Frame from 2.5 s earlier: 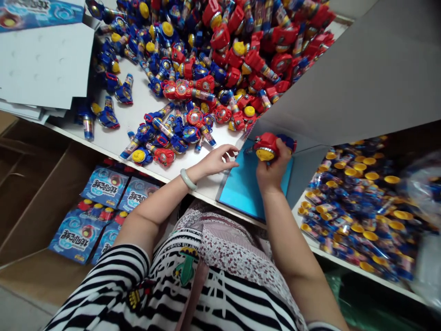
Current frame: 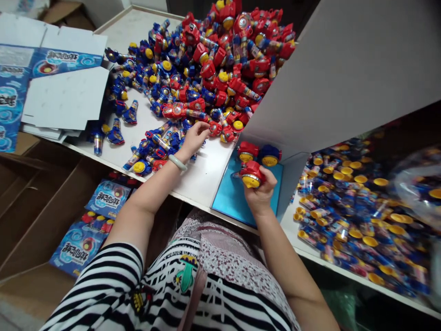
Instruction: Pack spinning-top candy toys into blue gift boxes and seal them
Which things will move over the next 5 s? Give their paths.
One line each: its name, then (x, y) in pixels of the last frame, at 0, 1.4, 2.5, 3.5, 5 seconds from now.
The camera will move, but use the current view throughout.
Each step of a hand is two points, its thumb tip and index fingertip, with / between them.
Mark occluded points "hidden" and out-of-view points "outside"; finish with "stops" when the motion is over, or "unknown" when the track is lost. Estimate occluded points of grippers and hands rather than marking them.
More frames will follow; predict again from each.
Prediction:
red spinning-top toy: (251, 174) (263, 171) (251, 165) stops
red spinning-top toy: (214, 129) (214, 155) (270, 192) (245, 182) (245, 182)
red spinning-top toy: (159, 165) (159, 165) (159, 165) (165, 165) (252, 210)
left hand: (209, 131)/(211, 127) (215, 167)/(210, 156) (234, 192)/(233, 161) (164, 172)/(169, 159) (204, 144)/(205, 143)
right hand: (241, 177)/(258, 167) (250, 175)/(272, 165) (246, 195)/(273, 179) (252, 195)/(260, 185) (246, 213)/(261, 208)

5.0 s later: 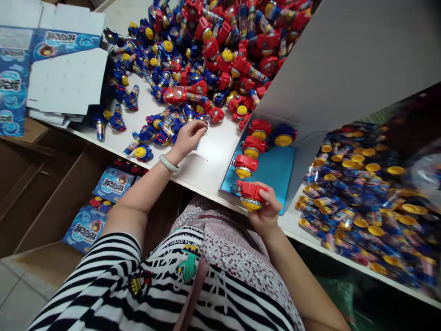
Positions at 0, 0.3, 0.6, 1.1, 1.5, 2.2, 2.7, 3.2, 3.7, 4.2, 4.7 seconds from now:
blue spinning-top toy: (283, 136) (283, 136) (283, 136) (283, 136) (283, 136) (283, 136) (284, 145) (286, 145) (284, 143) (288, 138) (288, 138)
red spinning-top toy: (252, 194) (248, 192) (237, 186) (239, 191) stops
blue spinning-top toy: hidden (186, 129) (189, 126) (311, 146) (287, 155) (280, 160) stops
blue spinning-top toy: hidden hidden hidden hidden (180, 144) (290, 105) (309, 145) (313, 146) (298, 152) (307, 145) (313, 148)
left hand: (205, 129)/(207, 128) (188, 132)/(189, 123) (192, 134)/(194, 120) (238, 134)/(246, 99) (176, 150)/(185, 141) (290, 121)/(285, 113) (287, 154)/(296, 146) (288, 153)/(319, 134) (287, 153)/(303, 139) (238, 111)/(238, 107) (205, 130)/(203, 123)
right hand: (247, 198)/(261, 191) (246, 197)/(251, 186) (240, 197)/(243, 181) (284, 159)/(352, 122) (277, 164)/(294, 146) (295, 167)/(343, 131) (313, 155)/(322, 134) (318, 156)/(323, 133) (308, 160)/(306, 139) (303, 153)/(306, 135) (282, 158)/(281, 145)

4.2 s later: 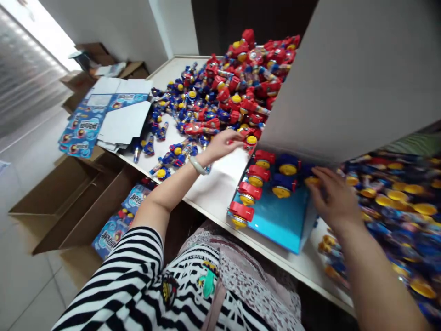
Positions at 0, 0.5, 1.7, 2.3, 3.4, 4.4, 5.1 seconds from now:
blue spinning-top toy: hidden (215, 147) (326, 203) (312, 204) stops
blue spinning-top toy: hidden hidden hidden hidden (348, 223) (269, 210) (273, 216)
blue spinning-top toy: hidden hidden hidden hidden (194, 151) (204, 171) (299, 245)
red spinning-top toy: hidden (229, 145) (231, 146) (227, 153) stops
left hand: (241, 143)/(241, 140) (215, 157)/(213, 152) (229, 152)/(233, 142) (233, 135)/(233, 128) (198, 157)/(195, 147) (192, 152)/(203, 161) (228, 165)/(229, 149)
right hand: (308, 184)/(309, 166) (271, 187)/(267, 176) (318, 216)/(337, 196) (304, 210)/(316, 189) (306, 223)/(372, 208) (274, 221)/(278, 200) (286, 250)/(323, 242)

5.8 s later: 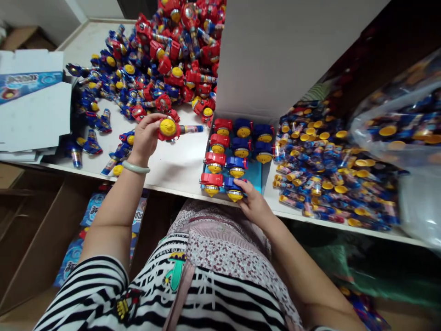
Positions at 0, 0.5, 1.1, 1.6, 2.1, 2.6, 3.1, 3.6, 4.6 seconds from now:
blue gift box: (238, 161) (238, 161) (238, 161) (238, 161) (238, 161) (238, 161) (238, 161) (238, 161) (249, 155)
red spinning-top toy: (170, 128) (307, 159) (281, 174) (264, 176) (266, 174) stops
red spinning-top toy: hidden hidden (161, 124) (170, 120) (272, 150) (284, 197) (265, 198) (267, 194) (267, 194)
left hand: (162, 121)/(166, 118) (209, 99)/(211, 97) (171, 139)/(171, 134) (149, 136)/(146, 134) (236, 204)/(244, 209) (257, 177)/(267, 177) (254, 174)/(268, 179) (245, 197)/(241, 186) (239, 132)/(234, 93)
right hand: (239, 197)/(235, 181) (276, 177)/(319, 130) (263, 179)/(293, 167) (257, 180)/(266, 168) (269, 183)/(280, 144) (269, 199)/(292, 185) (258, 200)/(264, 187) (304, 179)/(310, 162) (312, 141)/(307, 105)

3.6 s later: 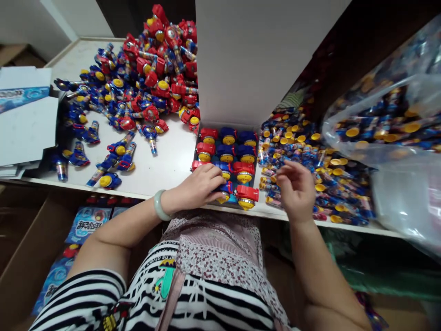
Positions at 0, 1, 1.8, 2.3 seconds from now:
blue gift box: (226, 166) (230, 157) stops
left hand: (226, 197)/(223, 187) (211, 136)/(207, 102) (198, 169)/(199, 143) (194, 176)/(198, 148)
right hand: (278, 177)/(282, 161) (277, 142)/(272, 110) (256, 176)/(258, 148) (254, 178)/(253, 156)

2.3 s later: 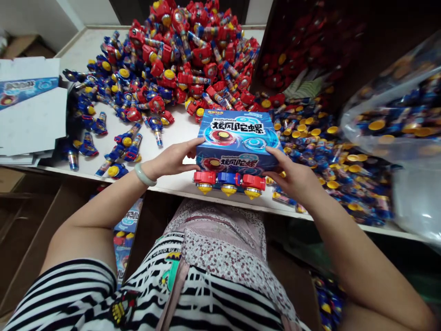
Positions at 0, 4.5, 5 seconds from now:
blue gift box: (234, 153) (214, 165) (214, 165)
right hand: (262, 174)/(262, 151) outside outside

